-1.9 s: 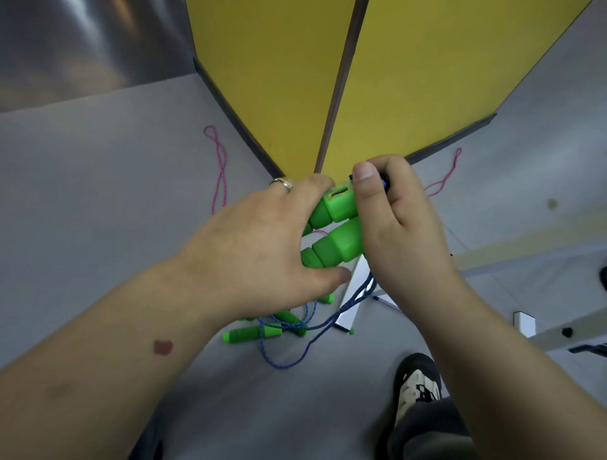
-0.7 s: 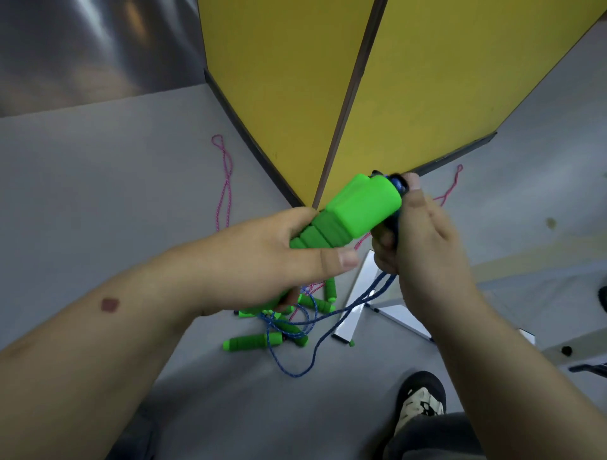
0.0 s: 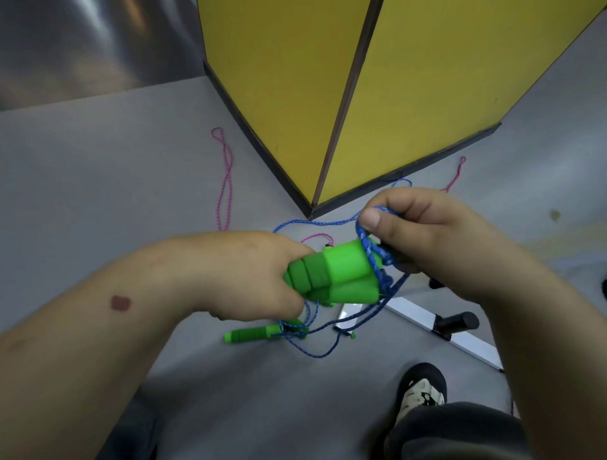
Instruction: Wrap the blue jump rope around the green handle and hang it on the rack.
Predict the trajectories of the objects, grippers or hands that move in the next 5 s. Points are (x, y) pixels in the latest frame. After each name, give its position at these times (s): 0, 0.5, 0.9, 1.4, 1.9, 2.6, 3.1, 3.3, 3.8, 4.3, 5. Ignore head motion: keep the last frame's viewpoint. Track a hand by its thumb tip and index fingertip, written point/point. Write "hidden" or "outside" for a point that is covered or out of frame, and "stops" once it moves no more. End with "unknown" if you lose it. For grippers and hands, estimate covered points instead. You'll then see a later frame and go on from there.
blue jump rope with green handles: (327, 275) (302, 201) (307, 242) (316, 228) (313, 191) (321, 223) (331, 273) (336, 267) (312, 162) (306, 195) (329, 202)
left hand: (297, 301)/(304, 294) (312, 245)/(311, 221) (282, 264)/(278, 259) (310, 270)/(311, 247) (307, 208)/(315, 187) (305, 252)/(334, 209) (297, 298)/(355, 256) (299, 295)/(353, 242) (308, 205)/(288, 146) (281, 215)/(307, 166) (285, 231)/(312, 171)
right hand: (359, 213)/(370, 237) (347, 212)/(337, 234) (352, 219)/(350, 240) (349, 220)/(359, 232) (355, 210)/(341, 234) (349, 212)/(357, 228) (364, 227)/(372, 224) (379, 203)/(377, 216) (346, 195)/(331, 219) (349, 181)/(354, 197) (346, 222)/(347, 222)

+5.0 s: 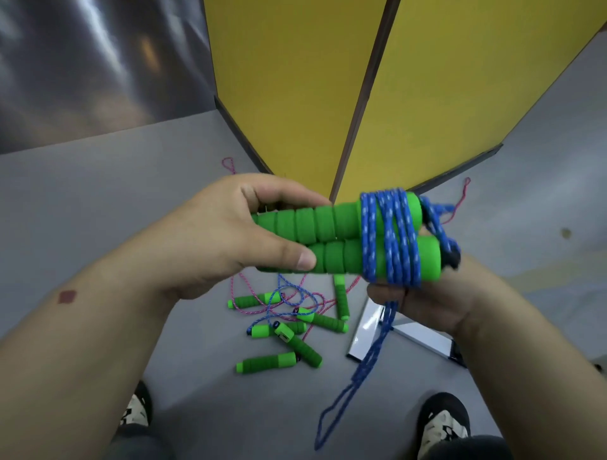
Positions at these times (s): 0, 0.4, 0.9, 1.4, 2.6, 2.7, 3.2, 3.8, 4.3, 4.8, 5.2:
blue jump rope with green handles: (346, 240) (321, 219) (346, 291) (324, 206) (365, 296) (360, 290) (305, 286) (285, 275) (296, 277) (285, 272) (282, 291)
left hand: (306, 270)/(330, 213) (305, 238)/(294, 204) (315, 299)/(340, 256) (305, 224)/(294, 183) (355, 253)/(335, 227) (348, 255)/(334, 206) (303, 252)/(335, 209) (280, 220)/(318, 187) (282, 223)/(318, 188) (290, 185)/(291, 187) (335, 221)/(297, 189)
right hand: (362, 258)/(363, 257) (338, 251)/(331, 278) (370, 227)/(366, 243) (336, 251)/(335, 280) (353, 237)/(355, 237) (352, 235)/(356, 236) (372, 233)/(376, 225) (409, 228)/(398, 201) (385, 246)/(364, 222) (404, 193)/(427, 236) (357, 245)/(339, 248)

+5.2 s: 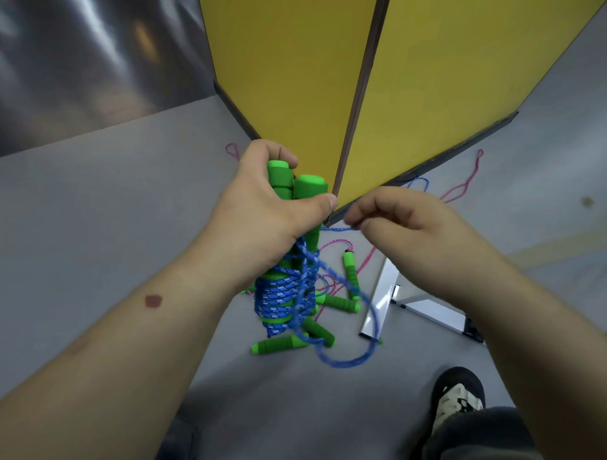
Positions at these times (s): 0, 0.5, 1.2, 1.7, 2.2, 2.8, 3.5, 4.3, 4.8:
blue jump rope with green handles: (289, 270) (289, 279) (309, 268) (312, 261) (305, 283) (291, 283) (313, 273) (336, 273) (327, 266)
left hand: (340, 196)/(299, 165) (323, 184)/(289, 159) (335, 167)/(315, 178) (319, 179)/(344, 171) (378, 239)/(363, 198) (355, 224)/(358, 208) (330, 198)/(331, 183) (377, 201)/(341, 188) (353, 220)/(331, 179)
right hand: (364, 221)/(345, 225) (302, 278)/(313, 257) (337, 203)/(336, 224) (351, 215)/(360, 200) (391, 211)/(401, 190) (380, 188)/(375, 189) (354, 231)/(340, 201) (355, 211)/(349, 194) (356, 201)/(341, 201)

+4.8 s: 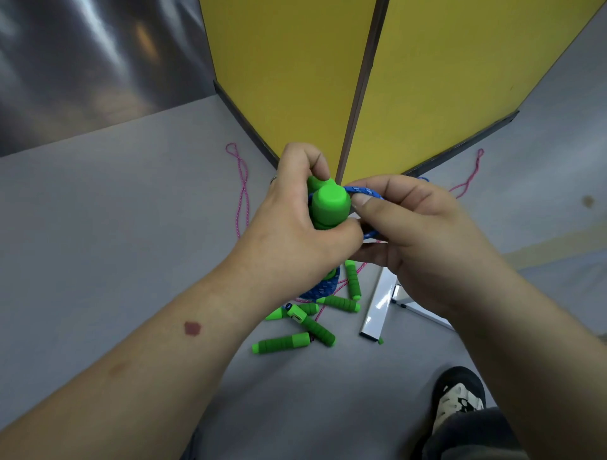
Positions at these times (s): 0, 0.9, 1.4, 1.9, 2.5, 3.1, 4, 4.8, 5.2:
blue jump rope with green handles: (327, 266) (318, 253) (326, 249) (331, 254) (344, 249) (353, 264) (444, 242) outside outside
left hand: (353, 219)/(331, 178) (329, 187)/(340, 182) (332, 174)/(347, 169) (342, 189)/(321, 168) (335, 199)/(339, 182) (354, 216)/(345, 200) (469, 170)/(462, 154) outside outside
right hand: (356, 201)/(341, 200) (365, 177)/(362, 191) (368, 184)/(368, 190) (373, 180)/(373, 179) (364, 193)/(360, 170) (386, 213)/(358, 217) (466, 193)/(448, 164) outside outside

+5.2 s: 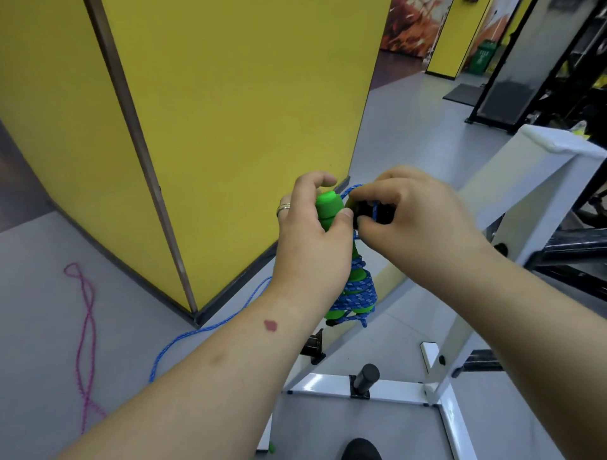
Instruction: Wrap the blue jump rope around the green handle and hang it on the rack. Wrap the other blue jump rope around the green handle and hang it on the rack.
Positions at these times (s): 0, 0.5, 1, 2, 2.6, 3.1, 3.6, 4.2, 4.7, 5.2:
blue jump rope with green handles: (355, 270) (363, 268) (362, 273) (396, 281) (397, 294) (396, 291) (397, 325) (381, 294) stops
left hand: (344, 209)/(342, 180) (342, 207)/(346, 195) (339, 207)/(355, 200) (376, 250)/(383, 212) (392, 253)/(392, 223) (378, 264)/(387, 223) (345, 252)/(368, 201) (35, 412)/(54, 309) outside outside/(101, 437)
right hand: (367, 215)/(347, 206) (355, 216)/(347, 187) (350, 217)/(348, 184) (373, 228)/(380, 209) unknown

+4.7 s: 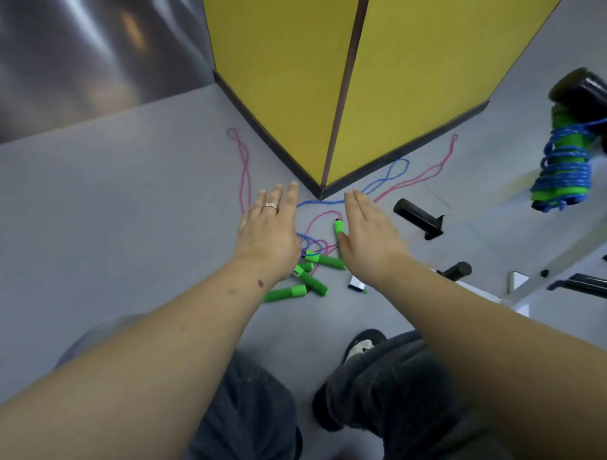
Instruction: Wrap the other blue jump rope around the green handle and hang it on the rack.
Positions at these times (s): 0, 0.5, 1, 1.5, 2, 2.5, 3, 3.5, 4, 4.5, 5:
blue jump rope with green handles: (305, 276) (305, 276) (300, 293) (305, 242) (306, 157) (302, 124) (327, 183) (302, 179) (307, 170) (272, 148) (320, 165)
left hand: (290, 228)/(289, 180) (278, 260)/(280, 230) (278, 275)/(283, 249) (298, 233)/(302, 199) (355, 139)/(348, 122) (337, 99)/(332, 88) (341, 166)/(343, 161) (325, 150)/(315, 147) (335, 148)/(328, 147) (291, 140)/(292, 132) (339, 149)/(336, 137)
right hand: (341, 230)/(352, 189) (321, 263)/(318, 235) (301, 288)/(293, 279) (312, 241)/(306, 241) (342, 164)/(345, 137) (346, 172)/(330, 171) (345, 157)/(336, 151) (349, 162)/(344, 158) (337, 170)/(339, 162) (343, 178)/(341, 172) (337, 167)/(346, 166)

